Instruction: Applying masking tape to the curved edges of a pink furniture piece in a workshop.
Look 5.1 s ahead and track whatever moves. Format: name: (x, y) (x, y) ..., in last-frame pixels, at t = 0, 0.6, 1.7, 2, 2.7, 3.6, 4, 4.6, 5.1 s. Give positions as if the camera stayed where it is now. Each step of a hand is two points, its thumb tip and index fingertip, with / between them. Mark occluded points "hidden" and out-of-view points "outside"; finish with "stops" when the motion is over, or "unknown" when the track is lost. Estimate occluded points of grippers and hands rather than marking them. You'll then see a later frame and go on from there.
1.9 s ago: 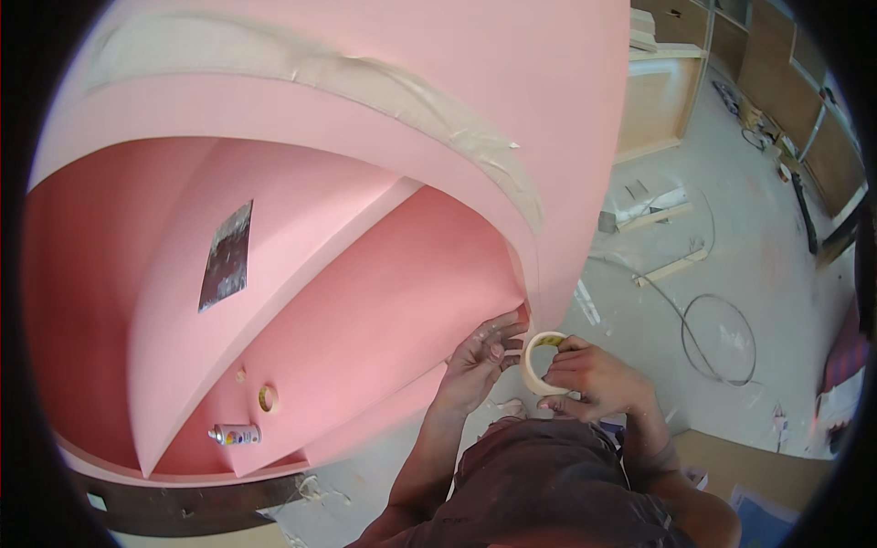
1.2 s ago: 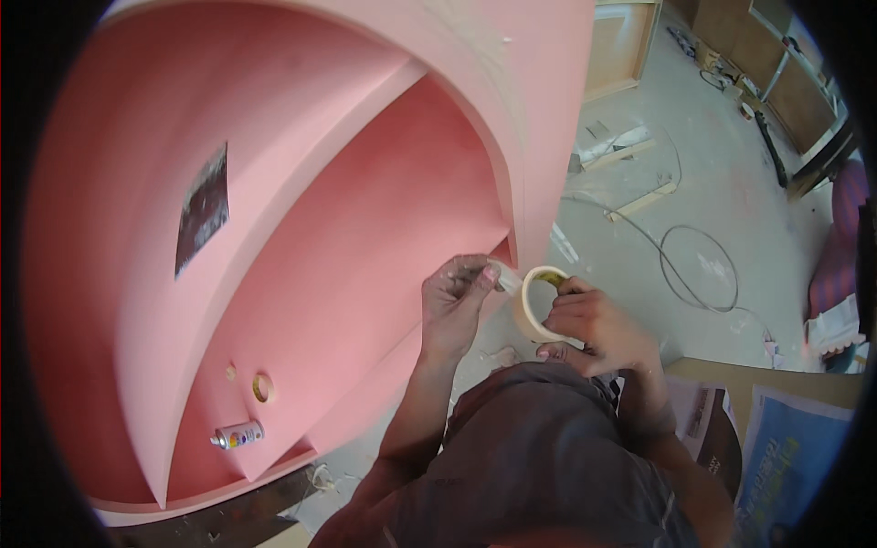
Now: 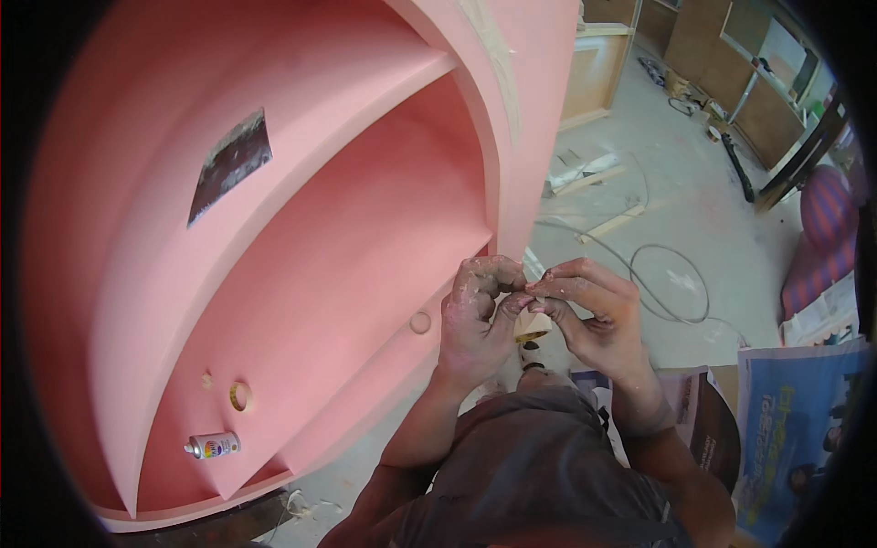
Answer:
cream masking tape roll: (532, 325) (493, 317) (529, 307) (537, 293) (487, 294) (492, 285) (484, 296) (494, 305) (496, 307)
left hand: (526, 295)/(510, 264) (522, 299)/(518, 288) (523, 284)/(524, 281) (518, 268)/(518, 263) (491, 274)/(490, 271) (518, 267)/(516, 253) (508, 278)/(511, 267) (510, 294)/(514, 282) (512, 296)/(516, 284)
right hand: (541, 307)/(539, 288) (533, 297)/(525, 286) (545, 293)/(540, 276) (540, 269)/(541, 257) (505, 285)/(504, 269) (543, 269)/(535, 250) (527, 74)/(530, 62) (495, 49)/(498, 43) (501, 44)/(502, 43)

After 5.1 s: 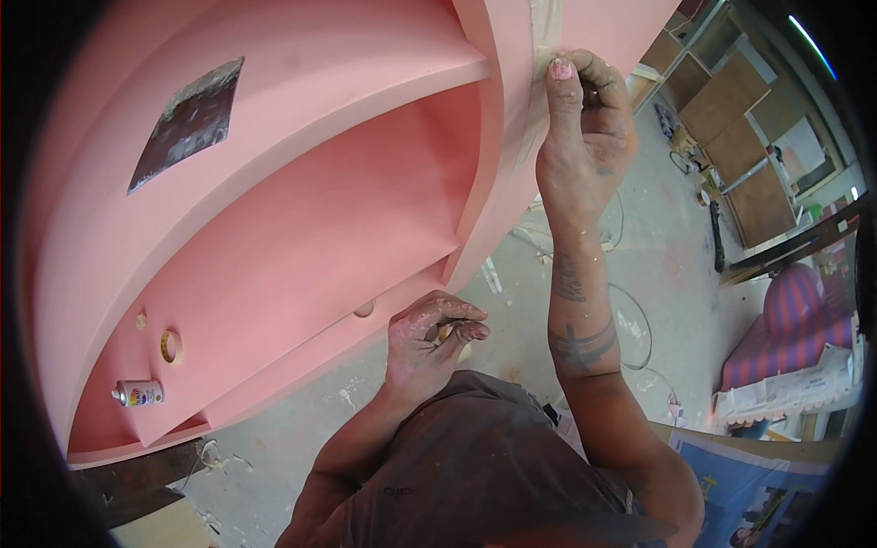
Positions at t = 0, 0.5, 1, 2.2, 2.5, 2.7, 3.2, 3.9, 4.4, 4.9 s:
cream masking tape roll: (449, 333) (450, 334) (448, 335) (444, 336) (446, 334) (452, 332) (454, 344) (442, 399) (425, 364) (471, 344)
left hand: (468, 324)/(476, 316) (471, 326)/(481, 318) (471, 327)/(480, 320) (468, 328)/(477, 322) (469, 327)/(478, 321) (475, 326)/(484, 321) (477, 336)/(482, 331) (452, 375)/(456, 370) (425, 356)/(423, 349) (448, 313)/(451, 313)
right hand: (554, 66)/(554, 64) (546, 70)/(549, 62) (547, 69)/(549, 63) (540, 66)/(553, 57) (539, 67)/(561, 56) (547, 60)/(585, 43) (527, 57)/(567, 62) (546, 77)/(582, 79) (435, 413)/(440, 352) (448, 363)/(474, 338)

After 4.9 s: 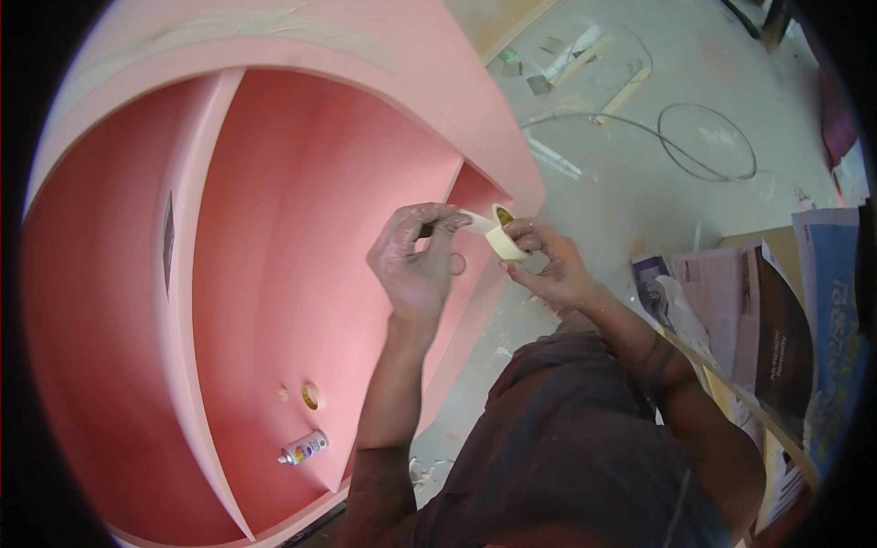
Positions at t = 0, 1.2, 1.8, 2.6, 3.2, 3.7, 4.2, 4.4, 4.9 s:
cream masking tape roll: (506, 234) (503, 127) (472, 127) (465, 125) stops
left hand: (450, 219)/(450, 216) (367, 60)/(366, 55) (375, 63)/(370, 53) (362, 65)/(361, 56) (380, 105)/(341, 119) (390, 87)/(340, 96) (388, 100)/(337, 102) (368, 100)/(328, 89) (361, 76)/(367, 60)
right hand: (509, 266)/(513, 227) (476, 119)/(498, 140) (449, 120)/(472, 146) (444, 124)/(466, 142) stops

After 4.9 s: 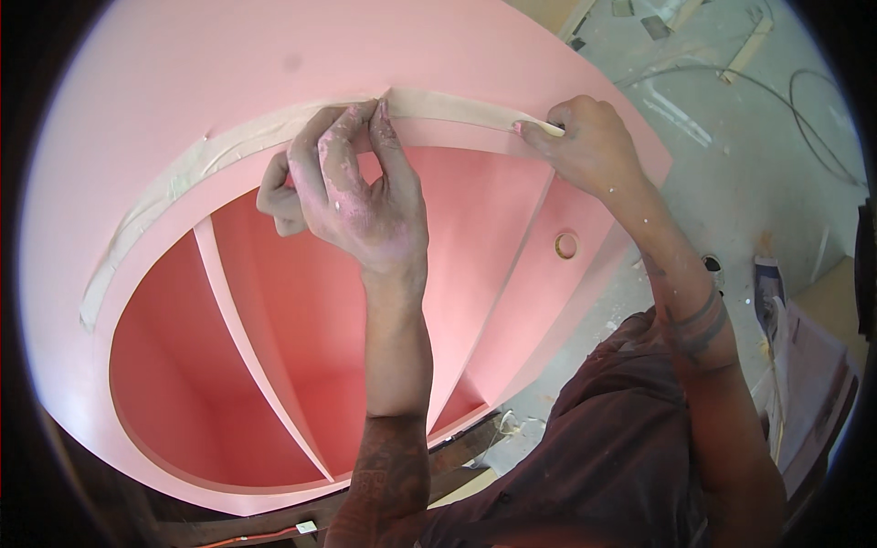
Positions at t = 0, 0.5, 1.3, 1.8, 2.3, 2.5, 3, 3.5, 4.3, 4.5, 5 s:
cream masking tape roll: (550, 130) (551, 128) (549, 130) (551, 129) (546, 128) (553, 127) (560, 131) (573, 131) (573, 149) (566, 144) (584, 134)
right hand: (526, 130)/(563, 152) (522, 123)/(567, 150) (529, 131)/(561, 149) (525, 125)/(566, 148) (526, 129)/(560, 149) (526, 124)/(566, 147) (531, 127)/(572, 154) (541, 128)/(580, 156) (545, 137)/(588, 167) (540, 134)/(580, 163) (550, 128)/(587, 154)

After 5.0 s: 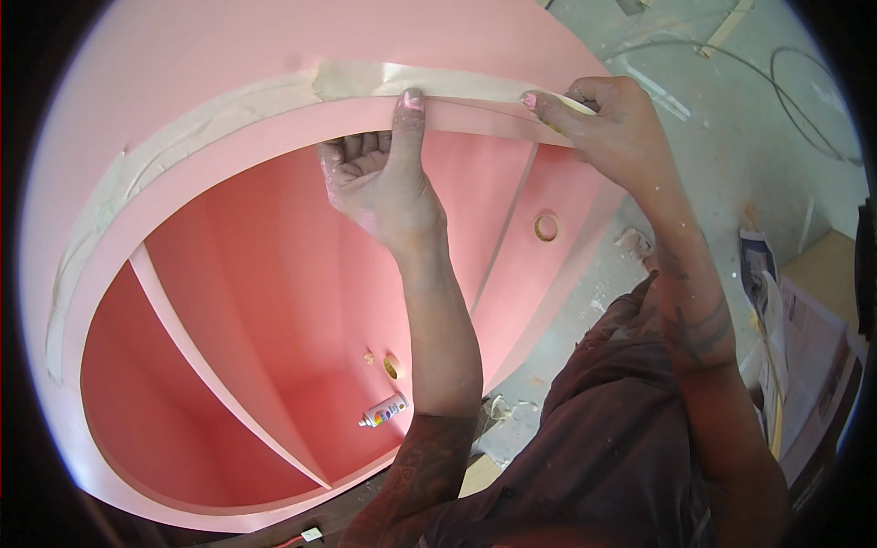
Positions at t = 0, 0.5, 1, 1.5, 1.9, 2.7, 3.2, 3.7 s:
cream masking tape roll: (573, 111) (559, 118) (558, 113) (563, 120) (548, 114) (545, 115) stops
left hand: (417, 96)/(351, 87) (420, 94)/(353, 86) (406, 94)/(352, 87) (403, 92)/(362, 88) (404, 93)/(358, 86) (424, 96)/(367, 85) (429, 88)/(379, 83) (456, 86)/(403, 78)
right hand: (534, 105)/(575, 134) (527, 110)/(566, 137) (520, 112)/(569, 140) (525, 120)/(565, 144) (512, 115)/(551, 136) (504, 112)/(555, 134) (508, 115)/(550, 134) (511, 113)/(554, 132)

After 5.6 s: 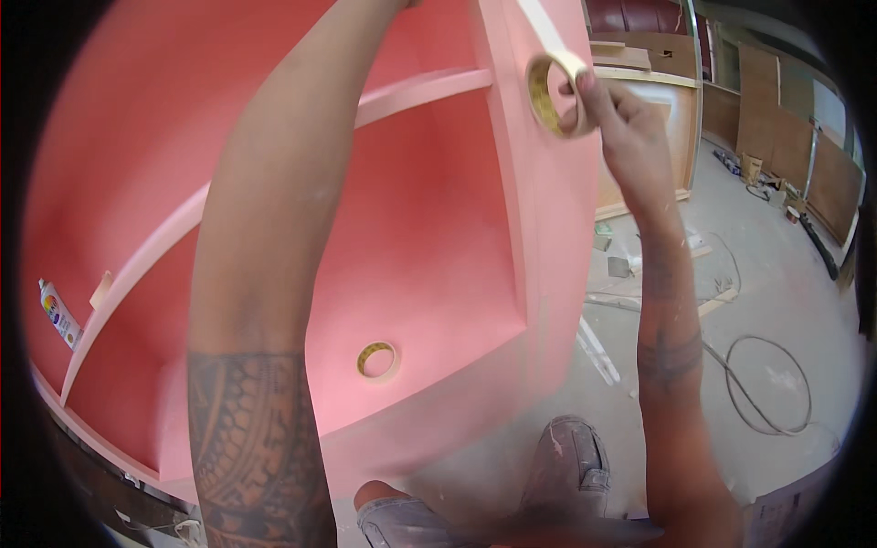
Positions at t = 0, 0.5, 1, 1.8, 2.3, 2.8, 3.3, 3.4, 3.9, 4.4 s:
cream masking tape roll: (560, 95) (592, 303) (566, 364) (552, 349) (551, 344) stops
left hand: outside outside outside (545, 121)/(468, 117) (540, 126)/(474, 120) (535, 125)/(481, 122) (533, 126)/(481, 123) (532, 126)/(480, 122) (533, 125)/(483, 122) (525, 121)/(486, 127)
right hand: (589, 74)/(568, 90) (586, 301)/(582, 308) (562, 358)/(559, 378) (546, 331)/(548, 358) (545, 326)/(548, 353) stops

